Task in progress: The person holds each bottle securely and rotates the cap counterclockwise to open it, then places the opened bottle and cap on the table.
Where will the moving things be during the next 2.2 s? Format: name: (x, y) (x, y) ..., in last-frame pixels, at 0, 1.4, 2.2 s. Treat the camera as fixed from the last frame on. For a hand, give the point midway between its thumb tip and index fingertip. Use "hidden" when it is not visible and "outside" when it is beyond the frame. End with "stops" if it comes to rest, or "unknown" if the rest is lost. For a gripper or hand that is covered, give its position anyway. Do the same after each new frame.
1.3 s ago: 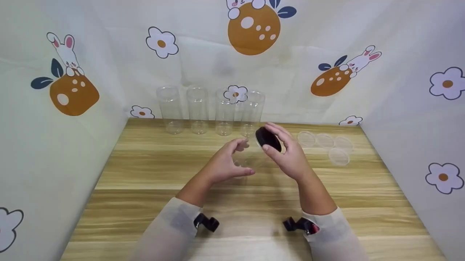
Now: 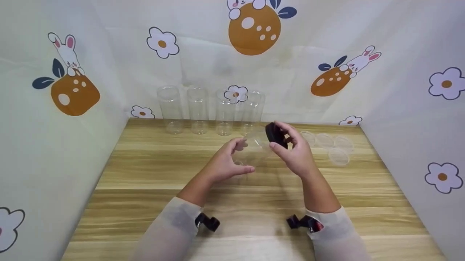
clear plastic jar: (252, 149) (275, 125) (279, 121)
black screw cap with white liner: (276, 136) (319, 154) (317, 158)
left hand: (248, 155) (269, 134) (271, 128)
right hand: (269, 135) (319, 153) (317, 161)

